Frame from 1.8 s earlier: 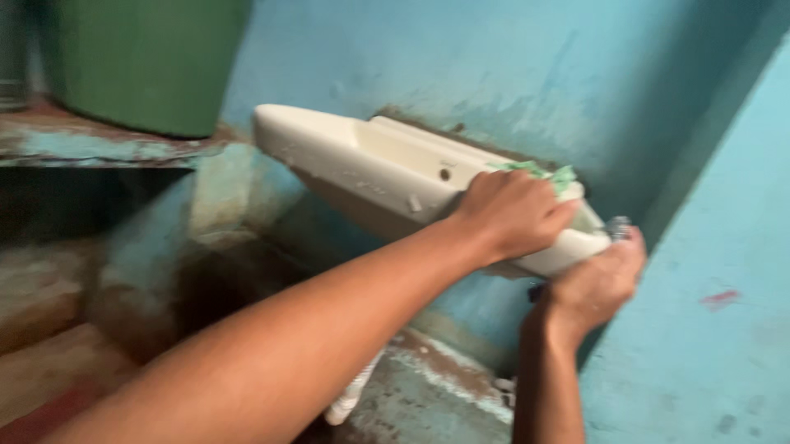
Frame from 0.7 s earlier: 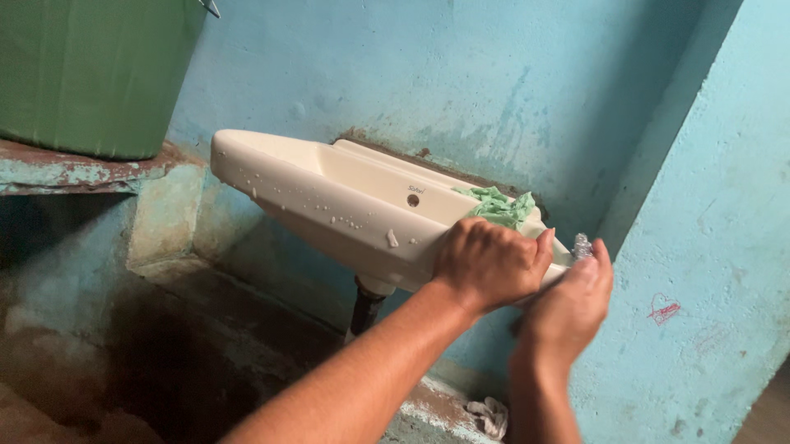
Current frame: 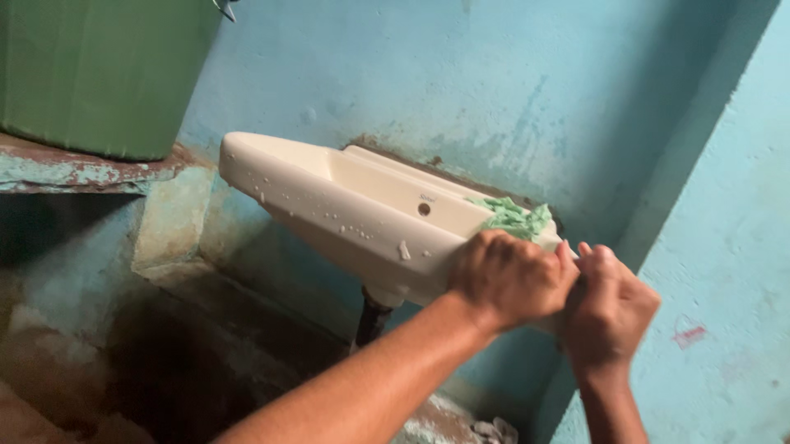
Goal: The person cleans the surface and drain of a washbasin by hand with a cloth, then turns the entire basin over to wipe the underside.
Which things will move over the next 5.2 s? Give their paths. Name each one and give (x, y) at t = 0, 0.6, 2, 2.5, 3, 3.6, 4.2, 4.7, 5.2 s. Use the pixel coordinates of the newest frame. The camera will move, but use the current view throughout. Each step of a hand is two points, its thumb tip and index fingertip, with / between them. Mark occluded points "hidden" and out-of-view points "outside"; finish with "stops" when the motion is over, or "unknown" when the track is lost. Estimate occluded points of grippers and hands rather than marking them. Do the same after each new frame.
steel wool scrubber: (580, 279) (568, 295) hidden (600, 277) (596, 239) (622, 272) (598, 239) stops
left hand: (565, 247)/(536, 281) (562, 236)/(535, 271) (602, 244)/(555, 266) (608, 239)/(565, 267) (606, 239)/(564, 265) (653, 266)/(601, 286) (656, 255)/(610, 279) (639, 251)/(599, 275) (635, 255)/(598, 278)
right hand: (604, 251)/(576, 262) (598, 244)/(577, 262) (643, 235)/(613, 259) (637, 235)/(596, 255) (615, 213)/(586, 234) (651, 233)/(610, 254) (618, 212)/(589, 229) (613, 215)/(585, 233) (609, 216)/(585, 232)

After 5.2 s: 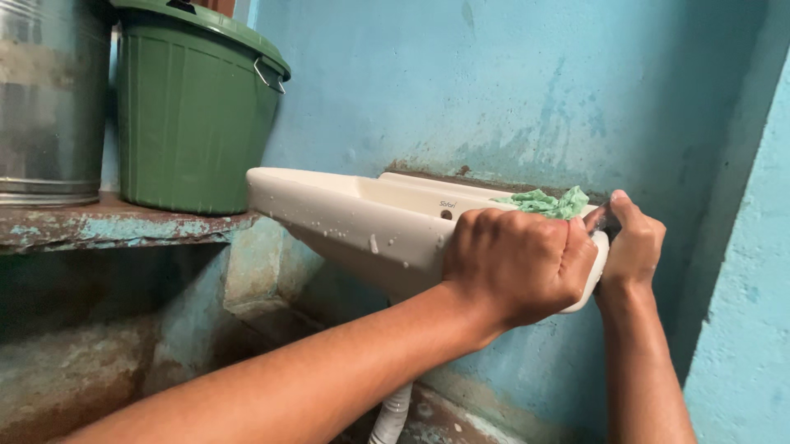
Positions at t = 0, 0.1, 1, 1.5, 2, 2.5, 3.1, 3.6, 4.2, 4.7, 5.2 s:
left hand: (578, 226)/(557, 262) (579, 227)/(557, 262) (524, 229)/(508, 261) (473, 218)/(464, 248) (471, 219)/(461, 256) (465, 226)/(457, 257) (440, 205)/(438, 255) (346, 191)/(359, 222) (349, 197)/(358, 232) (361, 197)/(377, 216) (352, 205)/(368, 229)
right hand: (620, 196)/(595, 220) (621, 197)/(596, 219) (603, 230)/(604, 267) (508, 216)/(531, 249) (568, 215)/(582, 263) (493, 226)/(520, 265) (490, 212)/(513, 272) (373, 203)/(399, 239) (492, 230)/(519, 272) (373, 201)/(398, 238) (463, 236)/(495, 291)

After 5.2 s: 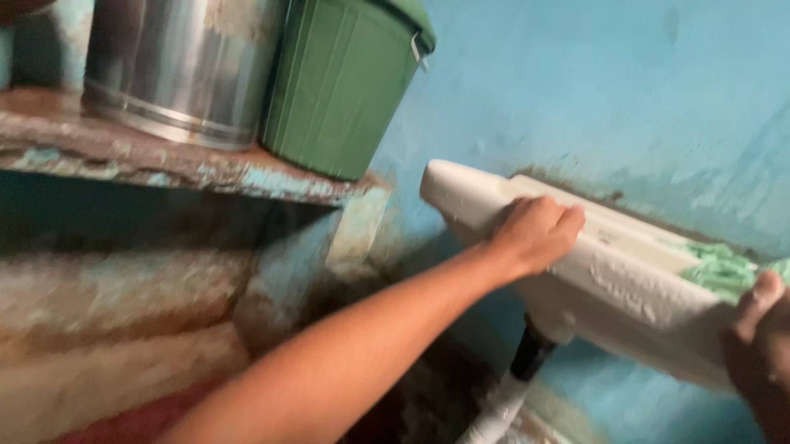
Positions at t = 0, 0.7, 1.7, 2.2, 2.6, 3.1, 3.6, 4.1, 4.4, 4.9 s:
steel wool scrubber: hidden hidden hidden hidden hidden hidden hidden (455, 169) (435, 182) (452, 183)
left hand: (579, 212)/(570, 235) (569, 190)/(563, 224) (532, 171)/(521, 203) (447, 149)/(449, 163) (464, 165)/(466, 168) (469, 189)/(483, 181) (383, 177)/(390, 147) (352, 175)/(360, 150) (366, 176)/(376, 150) (411, 177)/(424, 164)
right hand: (710, 280)/(716, 339) (578, 212)/(581, 255) (567, 208)/(577, 258) (462, 169)/(472, 193) (540, 204)/(562, 238) (539, 213)/(561, 238) (458, 168)/(479, 202) (429, 211)/(439, 200) (439, 234)/(414, 195) (455, 240)/(436, 202)

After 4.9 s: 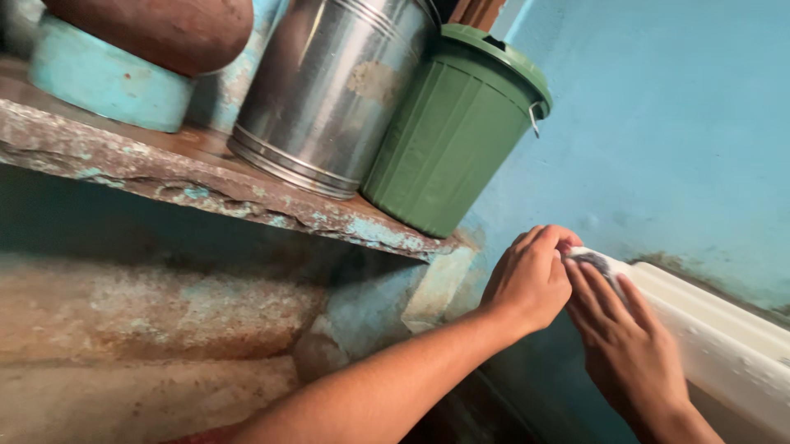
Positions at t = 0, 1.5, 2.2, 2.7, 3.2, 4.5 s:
steel wool scrubber: (592, 264) outside outside outside outside outside
left hand: (556, 254)/(572, 242) outside outside outside outside outside
right hand: (592, 327)/(569, 280) outside outside outside outside outside

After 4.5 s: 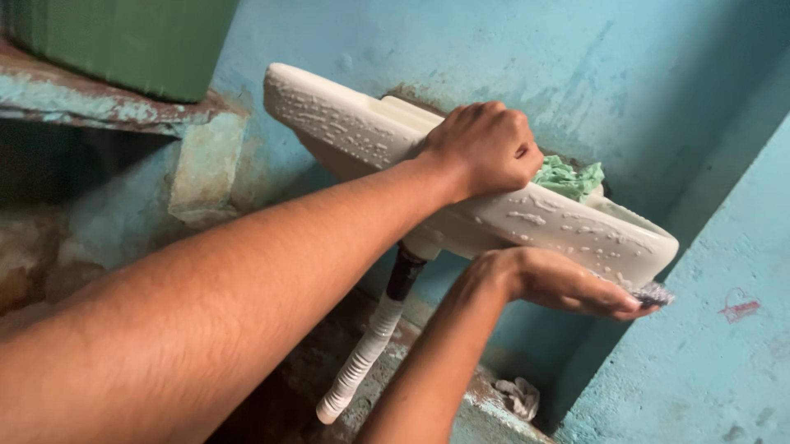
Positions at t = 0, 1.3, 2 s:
steel wool scrubber: (649, 295) (508, 268) (522, 260)
left hand: (524, 148)/(509, 166) (568, 161)/(572, 163) (611, 183)/(597, 172)
right hand: (642, 305)/(638, 245) (590, 263)/(587, 214) (594, 239)/(585, 195)

